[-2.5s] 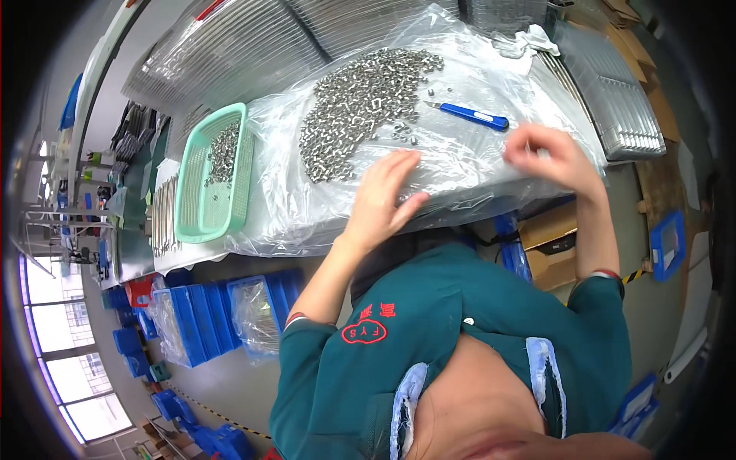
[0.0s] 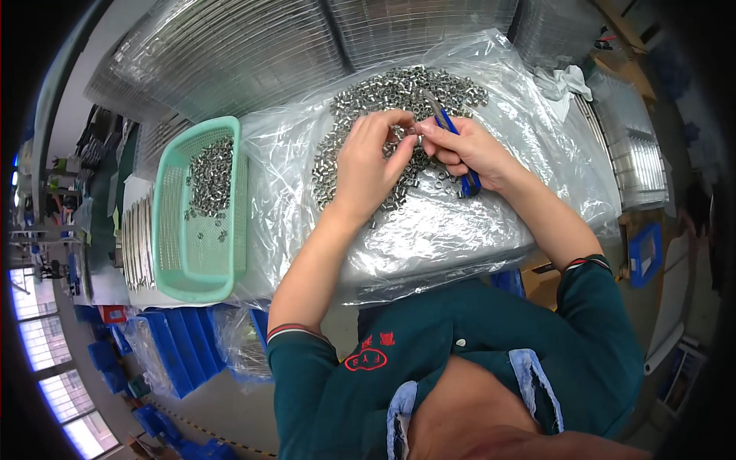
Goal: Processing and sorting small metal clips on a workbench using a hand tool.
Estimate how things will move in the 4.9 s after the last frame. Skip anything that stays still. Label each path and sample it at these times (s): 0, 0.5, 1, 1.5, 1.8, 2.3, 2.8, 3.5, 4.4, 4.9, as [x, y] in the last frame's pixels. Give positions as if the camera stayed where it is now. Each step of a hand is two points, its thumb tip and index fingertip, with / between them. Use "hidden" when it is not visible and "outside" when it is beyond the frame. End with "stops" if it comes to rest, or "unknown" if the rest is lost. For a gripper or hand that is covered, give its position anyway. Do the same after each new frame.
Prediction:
blue utility knife: [452, 140] [454, 140] [456, 139] [455, 141] [454, 140] [448, 118] [446, 123] [469, 130] [456, 141] [456, 142]
small metal clip: [415, 129] [417, 131] [424, 134] [419, 133] [418, 131] [400, 118] [398, 126] [406, 126] [420, 135] [421, 134]
left hand: [409, 138]/[404, 119] [420, 142]/[416, 128] [423, 146]/[415, 129] [420, 143]/[414, 130] [419, 140]/[413, 126] [392, 121]/[396, 109] [389, 121]/[397, 123] [394, 127]/[404, 120] [417, 144]/[412, 126] [417, 144]/[413, 131]
right hand: [425, 127]/[423, 136] [429, 123]/[428, 140] [429, 124]/[428, 136] [428, 128]/[427, 141] [428, 123]/[425, 138] [440, 123]/[440, 108] [439, 132]/[437, 114] [446, 113]/[432, 126] [428, 131]/[426, 140] [428, 130]/[433, 143]

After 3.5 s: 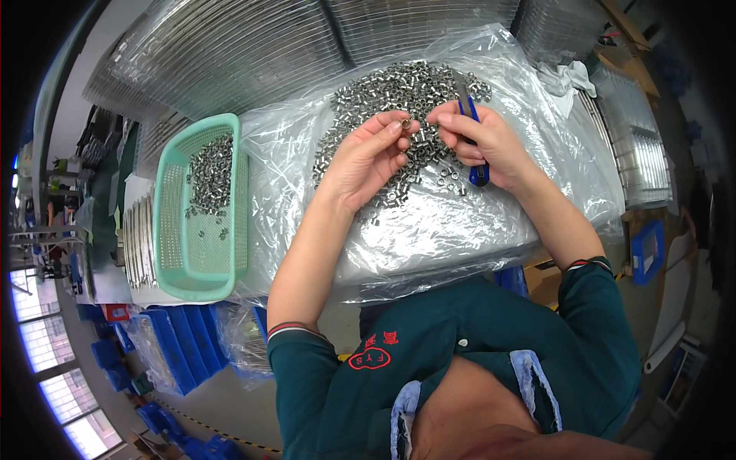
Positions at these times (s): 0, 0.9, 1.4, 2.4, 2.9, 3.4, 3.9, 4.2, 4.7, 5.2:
blue utility knife: [471, 127] [458, 137] [458, 138] [458, 139] [457, 140] [458, 139] [461, 113] [448, 121] [448, 119] [479, 124]
small metal clip: [408, 122] [422, 131] [423, 131] [423, 131] [426, 135] [425, 132] [400, 116] stops
left hand: [395, 123]/[406, 116] [419, 140]/[414, 122] [419, 140]/[415, 127] [422, 142]/[416, 128] [426, 145]/[419, 128] [420, 135]/[427, 123] [395, 118]/[399, 107] stops
right hand: [448, 109]/[435, 122] [430, 127]/[428, 136] [431, 126]/[435, 139] [432, 128]/[432, 139] [432, 127]/[432, 139] [432, 127]/[433, 140] [449, 114]/[446, 99] [442, 128]/[438, 110] [443, 125]/[441, 107] [464, 94]/[447, 119]

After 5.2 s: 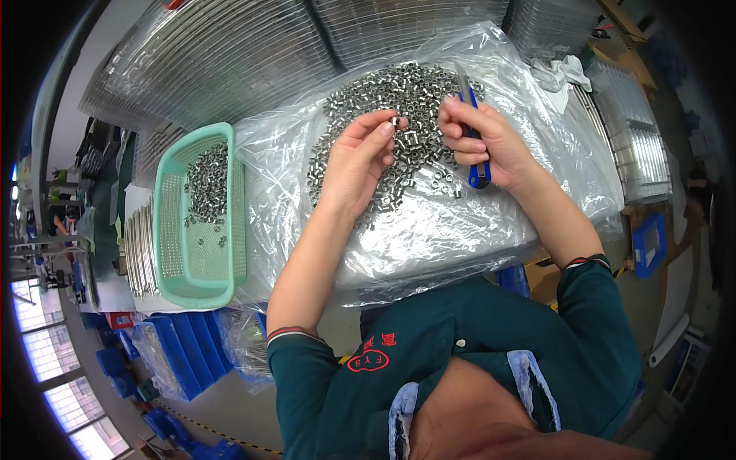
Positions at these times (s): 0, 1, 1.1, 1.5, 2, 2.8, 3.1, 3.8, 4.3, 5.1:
blue utility knife: [471, 124] [466, 141] [467, 138] [462, 131] [452, 125] [440, 125] [443, 121] [455, 108] [466, 113] [457, 130]
green plastic basket: [200, 216] [200, 216] [200, 216] [200, 216] [201, 208] [187, 218] [234, 192] [229, 205] stops
left hand: [388, 124]/[391, 110] [210, 129]/[233, 101] [243, 104]/[268, 86] [298, 96]/[286, 85] [173, 274]/[172, 283] [189, 292]/[193, 282] [230, 256]/[237, 246] [243, 296]/[261, 307] [386, 132]/[388, 123] [417, 127]/[412, 113]
right hand: [455, 95]/[439, 120] [450, 101]/[442, 129] [451, 102]/[443, 123] [443, 95]/[419, 106] [424, 102]/[406, 109] [409, 107]/[393, 111] [415, 104]/[397, 107] [442, 73]/[420, 81] [456, 71]/[436, 89] [430, 113]/[427, 124]

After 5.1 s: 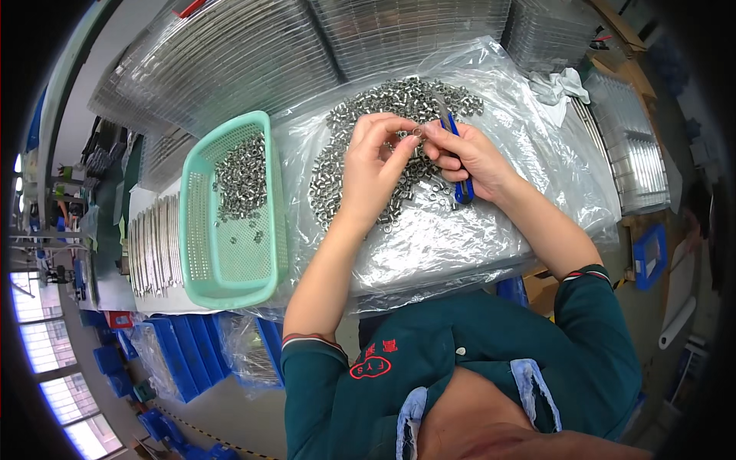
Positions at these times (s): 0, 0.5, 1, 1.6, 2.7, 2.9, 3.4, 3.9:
blue utility knife: [454, 145] [456, 147] [454, 149] [456, 149] [444, 123] [460, 110] [451, 143] [452, 149]
small metal clip: [419, 131] [425, 129] [422, 133] [420, 133] [397, 124] [394, 123] [416, 133] [419, 134]
left hand: [415, 141]/[411, 127] [378, 120]/[376, 115] [420, 142]/[415, 130] [414, 139]/[414, 124] [389, 126]/[392, 116] [385, 126]/[393, 119] [410, 140]/[406, 116] [416, 143]/[413, 129]
right hand: [429, 128]/[426, 139] [435, 120]/[413, 134] [431, 126]/[431, 141] [429, 127]/[424, 141] [438, 132]/[435, 114] [454, 115]/[442, 99] [428, 129]/[421, 145] [428, 131]/[429, 144]

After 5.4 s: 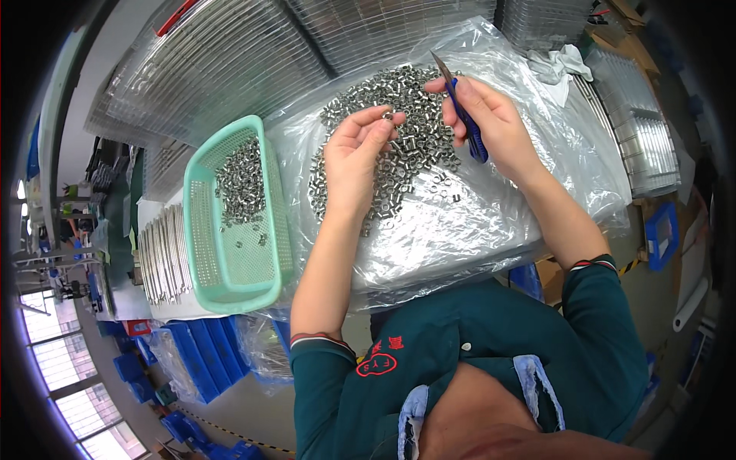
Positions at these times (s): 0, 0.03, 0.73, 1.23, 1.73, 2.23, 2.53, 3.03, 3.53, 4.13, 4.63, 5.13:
blue utility knife: [462, 109] [463, 109] [448, 134] [457, 138] [460, 124] [463, 124] [460, 129] [446, 138] [467, 106] [464, 111] [452, 136] [450, 136]
small metal clip: [389, 115] [389, 115] [415, 128] hidden hidden hidden hidden hidden hidden hidden hidden hidden
left hand: [384, 120]/[387, 108] [383, 119]/[387, 108] [416, 138]/[411, 122] [243, 132]/[266, 111] [365, 124]/[358, 120] [377, 131]/[370, 122] [390, 140]/[388, 131] [393, 117]/[392, 117] [459, 208]/[460, 202] [429, 189]/[422, 176] [413, 141]/[405, 127] [414, 133]/[408, 123]
right hand: [453, 95]/[433, 89] [459, 87]/[432, 89] [424, 119]/[428, 138] [431, 115]/[412, 126] [437, 106]/[414, 103] [438, 105]/[418, 95] [436, 108]/[416, 101] [419, 125]/[403, 132] [442, 85]/[423, 88] [439, 88]/[421, 91] [421, 125]/[427, 137] [419, 124]/[417, 140]

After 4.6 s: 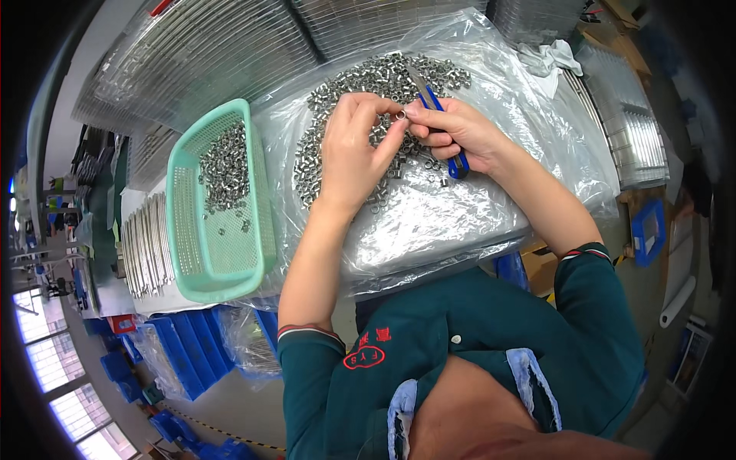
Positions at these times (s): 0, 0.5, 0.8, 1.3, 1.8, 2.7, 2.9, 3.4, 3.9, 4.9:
blue utility knife: [440, 120] [438, 120] [441, 117] [439, 118] [438, 117] [455, 101] [450, 105] [436, 115] [440, 119] [437, 122]
small metal clip: hidden hidden hidden hidden hidden hidden [410, 138] [395, 106] [406, 106] [403, 108]
left hand: [401, 124]/[393, 110] [402, 117]/[396, 106] [368, 106]/[355, 91] [402, 120]/[394, 107] [402, 119]/[395, 105] [418, 174]/[412, 158] [412, 149]/[404, 137] [395, 117]/[389, 98] [343, 98]/[350, 96] [395, 118]/[394, 105]
right hand: [410, 108]/[416, 121] [408, 107]/[405, 123] [416, 96]/[400, 115] [413, 104]/[413, 115] [412, 101]/[415, 119] [441, 64]/[422, 76] [430, 77]/[415, 86] [413, 102]/[404, 120] [415, 97]/[396, 117] [409, 108]/[411, 120]

